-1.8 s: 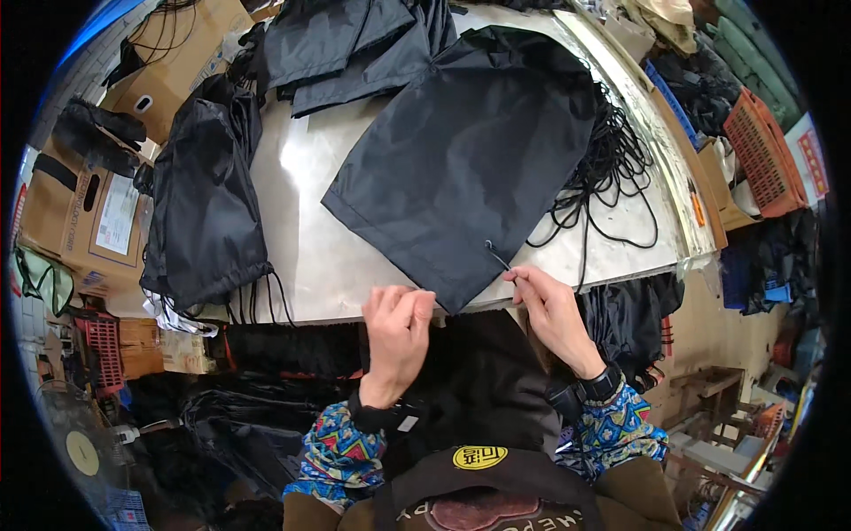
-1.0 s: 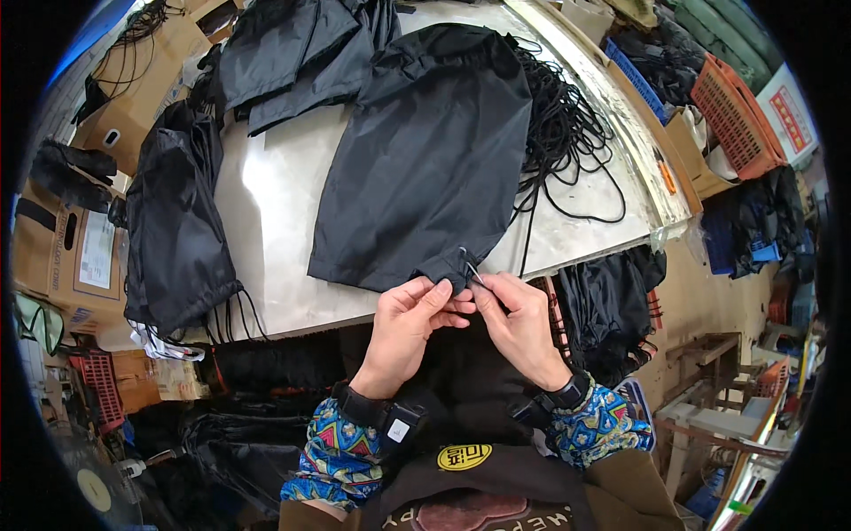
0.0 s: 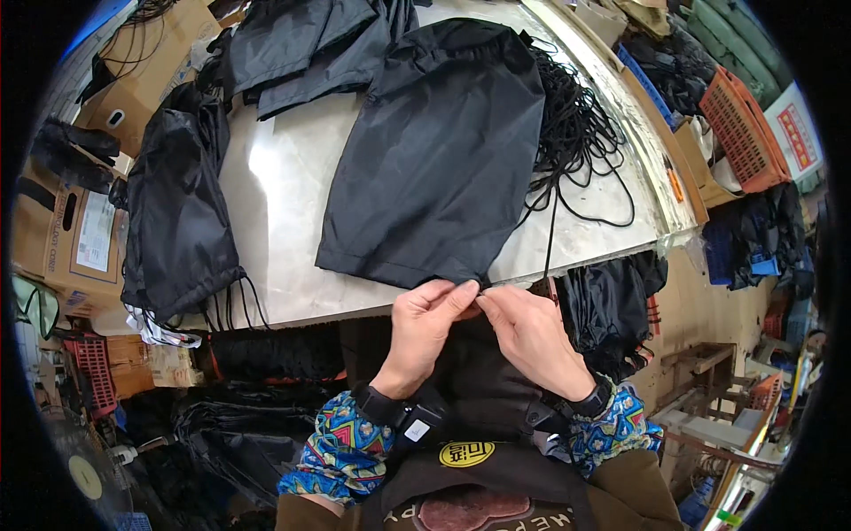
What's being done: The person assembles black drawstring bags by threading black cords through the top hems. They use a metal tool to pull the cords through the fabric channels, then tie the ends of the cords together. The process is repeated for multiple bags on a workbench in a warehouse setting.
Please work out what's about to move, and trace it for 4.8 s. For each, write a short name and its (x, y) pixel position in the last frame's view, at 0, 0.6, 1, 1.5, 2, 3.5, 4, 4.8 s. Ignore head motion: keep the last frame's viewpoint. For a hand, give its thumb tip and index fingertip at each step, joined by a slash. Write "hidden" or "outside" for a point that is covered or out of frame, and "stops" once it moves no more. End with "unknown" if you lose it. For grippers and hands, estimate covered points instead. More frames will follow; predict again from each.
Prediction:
black drawstring bag: (436, 157) (406, 148) (431, 151) (447, 111) (434, 144) (449, 152) (447, 153) (471, 164)
metal threading tool with loop: (487, 299) (472, 285) (498, 292) (677, 304) (752, 306) (519, 314) (489, 305) (510, 308)
black cord: (551, 246) (479, 287) (557, 239) (481, 276) (691, 276) (505, 290) (497, 290) (513, 308)
left hand: (465, 283)/(472, 293) (365, 232)/(391, 254) (473, 279)/(480, 301) (449, 235)/(443, 245) (324, 248)/(328, 247) (465, 283)/(477, 283) (458, 286)/(466, 291) (479, 290)/(479, 317)
right hand: (488, 310)/(489, 299) (521, 310)/(516, 291) (511, 295)/(507, 285) (511, 270)/(509, 249) (769, 295)/(767, 282) (510, 323)/(514, 320) (498, 318)/(500, 307) (535, 316)/(531, 304)

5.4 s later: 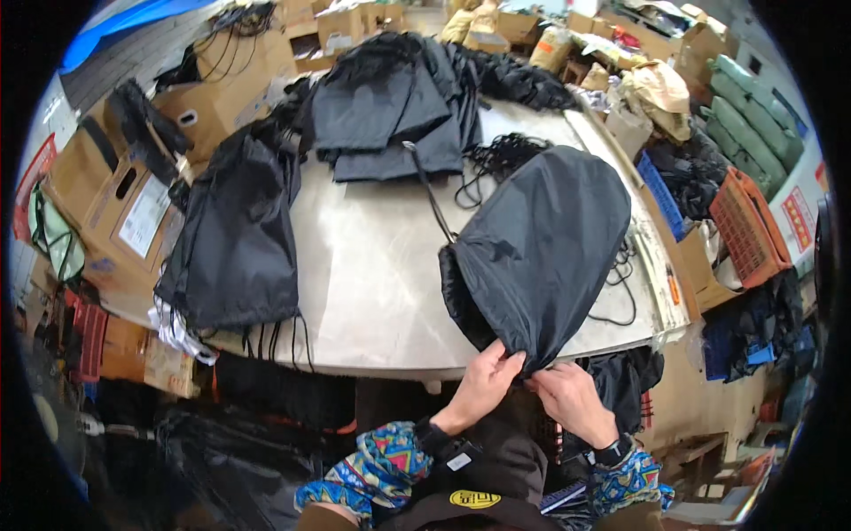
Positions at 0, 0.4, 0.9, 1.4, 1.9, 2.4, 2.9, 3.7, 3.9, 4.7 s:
black drawstring bag: (539, 252) (609, 258) (585, 248) (553, 253) (542, 283) (527, 261) (461, 258) (448, 239) stops
metal threading tool with loop: (423, 179) (621, 332) (590, 342) (570, 349) (765, 335) (549, 355) (627, 302) (602, 268) (544, 258) (588, 309)
black cord: (436, 210) (619, 340) (584, 344) (562, 346) (419, 309) hidden hidden (327, 289) (327, 289) hidden
pile of black cords: (503, 159) (503, 159) (503, 159) (503, 159) (503, 159) (503, 159) (574, 216) (571, 208) (564, 234) (564, 234)
left hand: (522, 355)/(524, 351) (546, 359)/(539, 351) (477, 308)/(492, 301) (525, 328)/(530, 300) (406, 323)/(407, 307) (392, 313)/(413, 285) (335, 301)/(333, 283) (308, 303)/(317, 264) (447, 312)/(436, 268) (504, 265)/(503, 260)
right hand: (538, 385)/(538, 377) (613, 352)/(599, 340) unknown

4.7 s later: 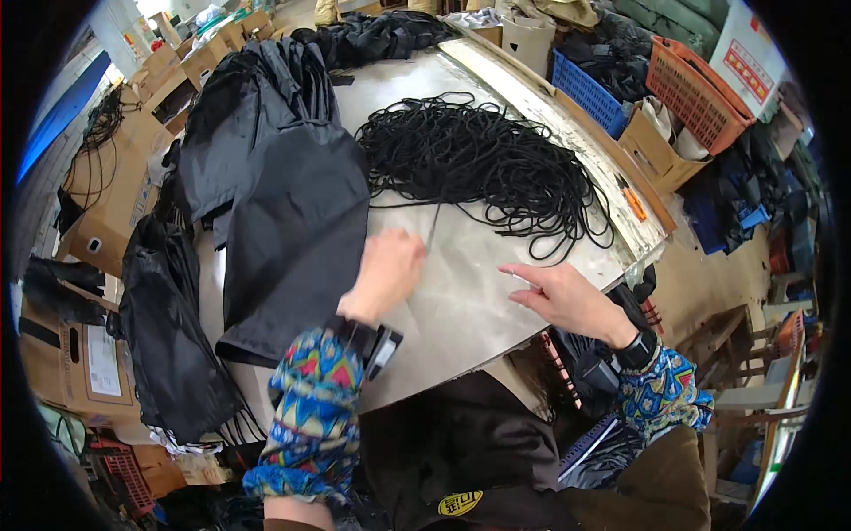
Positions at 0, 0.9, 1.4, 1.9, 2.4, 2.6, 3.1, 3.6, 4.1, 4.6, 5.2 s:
black drawstring bag: (295, 239) (280, 264) (287, 285) stops
metal threading tool with loop: (532, 284) (534, 361) (495, 393) (537, 305) (466, 395) (461, 286) (611, 331) (445, 413) (427, 428) (428, 443) (508, 513)
black cord: (433, 226) (494, 332) (473, 350) (452, 411) (441, 382) (396, 401) (422, 363) (464, 354) (462, 355) (463, 352) (461, 405)
left hand: (419, 260)/(416, 254) (319, 308)/(319, 298) (439, 393)/(448, 381) (313, 482)/(316, 484) (377, 426)/(389, 422) (297, 478)/(311, 479) (327, 457)/(330, 448) (414, 421)/(422, 413) (420, 431)/(426, 424) (411, 424)/(419, 421) (401, 381)/(400, 374)
right hand: (516, 299)/(505, 272) (509, 395)/(498, 401) (463, 410)/(473, 409) (541, 320)/(535, 311) (466, 398)/(448, 392) (459, 296)/(452, 297) (516, 323)/(511, 314) (456, 423)/(451, 423) (441, 432)/(437, 443) (438, 450)/(439, 453) (510, 515)/(503, 516)

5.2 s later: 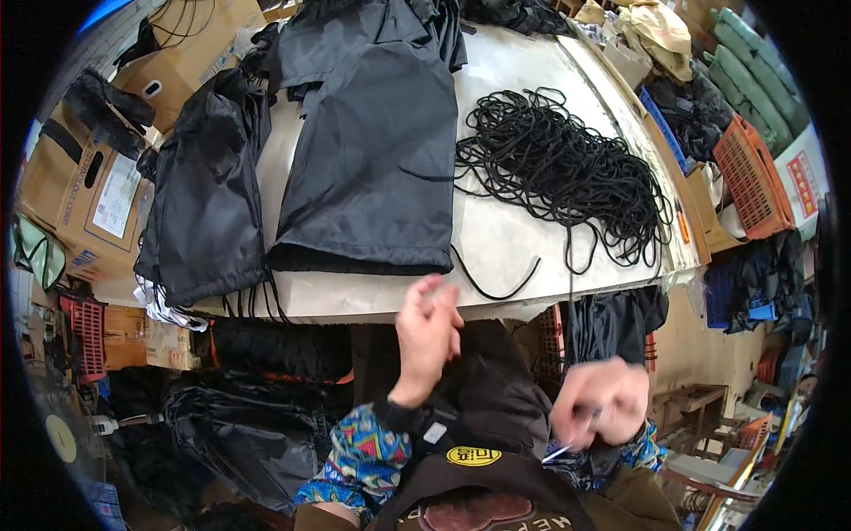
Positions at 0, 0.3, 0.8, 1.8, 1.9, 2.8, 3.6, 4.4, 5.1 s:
black drawstring bag: (372, 166) (402, 178) (399, 192) (409, 188) (402, 184) (450, 160) (162, 164) (444, 176) (411, 175)
metal threading tool with loop: (585, 414) (513, 300) (481, 312) (502, 307) (498, 302) (309, 203) hidden (709, 289) (735, 300)
black cord: (570, 285) (549, 268) (545, 273) (566, 266) (504, 303) (492, 285) (360, 209) (623, 291) (643, 326)
pile of black cords: (565, 170) (565, 170) (565, 170) (565, 170) (565, 170) (565, 170) (561, 178) (558, 222) (558, 222)
left hand: (458, 291)/(452, 289) (454, 271)/(458, 290) (445, 286)/(452, 297) (477, 285)/(488, 308) (464, 281)/(477, 306) (453, 254)/(461, 277) (183, 228)/(192, 256) (373, 288)/(375, 289) (321, 276)/(330, 257)
right hand: (590, 414)/(575, 420) (494, 314)/(503, 293) (496, 329)/(491, 312) (529, 322)/(521, 300) (531, 322)/(523, 298) (495, 285)/(489, 270) (598, 204)/(602, 174) (754, 288)/(747, 286) (745, 293)/(736, 280)

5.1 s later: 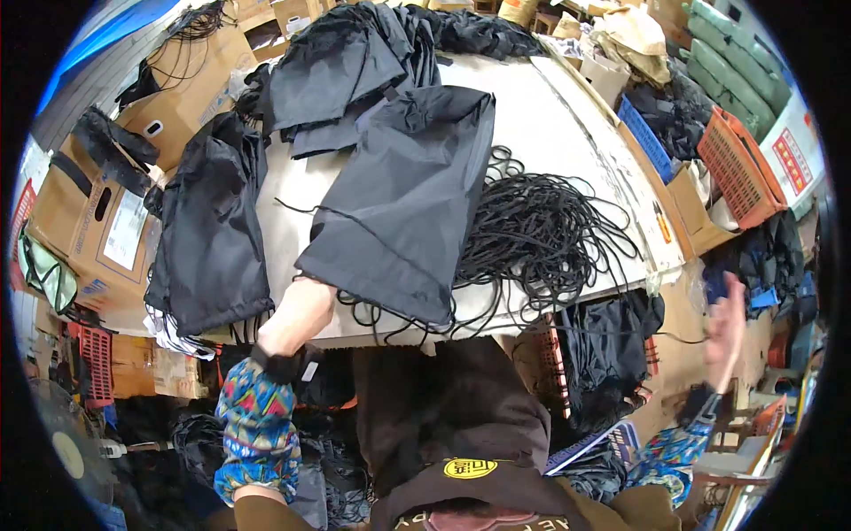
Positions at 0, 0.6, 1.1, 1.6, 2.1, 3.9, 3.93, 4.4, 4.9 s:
black drawstring bag: (406, 206) (401, 207) (413, 202) (414, 204) (411, 203) (449, 191) (447, 193) (327, 164) (432, 193)
metal threading tool with loop: (729, 295) (435, 267) (455, 307) (462, 307) (459, 299) (466, 304) (469, 307) (517, 249) (578, 165)
black cord: (638, 332) (426, 340) (440, 322) (443, 320) (445, 310) (465, 307) (469, 309) (345, 302) (555, 178)
pile of black cords: (532, 236) (532, 236) (532, 236) (532, 236) (532, 236) (532, 236) (532, 236) (512, 222) (495, 202)
left hand: (325, 300)/(333, 283) (410, 395)/(404, 391) (419, 304)/(424, 321) (401, 294)/(418, 312) (405, 297)/(417, 301) (421, 279)/(433, 290) (416, 275)/(427, 280) (247, 239)/(235, 215) (410, 311)/(415, 288)
right hand: (737, 286)/(728, 274) (439, 271)/(429, 276) (447, 318)/(440, 315) (454, 314)/(460, 321) (461, 312)/(457, 292) (486, 318)/(483, 313) (488, 320)/(485, 315) (503, 224)/(510, 208) (551, 185)/(536, 155)

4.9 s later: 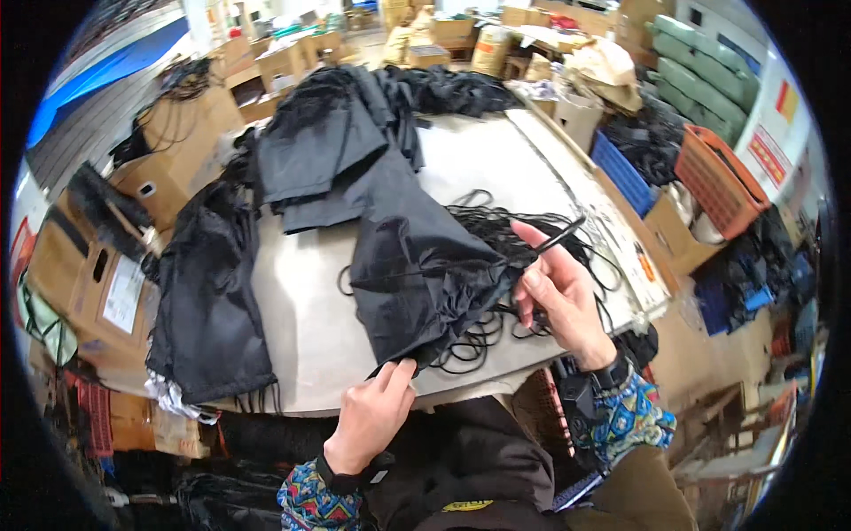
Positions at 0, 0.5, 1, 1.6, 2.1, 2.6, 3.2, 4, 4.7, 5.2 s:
black drawstring bag: (419, 272) (405, 277) (415, 286) (335, 260) (311, 301) (312, 320) (209, 340) (242, 327) (222, 346) (188, 315)
metal threading tool with loop: (556, 239) (735, 263) (770, 354) (671, 258) (442, 373) (410, 389) (425, 275) (435, 274) (471, 261) (468, 265)
black cord: (535, 254) (644, 295) (663, 319) (458, 269) (351, 389) (322, 369) (290, 345) (308, 342) (325, 339) (325, 339)
pile of black cords: (512, 252) (512, 252) (512, 252) (512, 252) (512, 252) (512, 252) (442, 292) (431, 286) (455, 262) (456, 254)
left hand: (407, 385)/(410, 364) (382, 386)/(360, 358) (502, 341)/(508, 316) (194, 294)/(209, 293) (282, 381)/(288, 368) (248, 387)/(255, 370) (112, 383)/(112, 378) (125, 358)/(126, 353) (175, 394)/(167, 400) (206, 267)/(203, 266)
right hand: (531, 263)/(516, 231) (754, 258)/(740, 244) (765, 353)/(743, 318) (690, 288)/(689, 277) (442, 380)/(446, 338) (419, 407)/(411, 376) (441, 280)/(440, 277) (451, 286)/(437, 258) (471, 271)/(476, 262) (472, 279)/(475, 266)

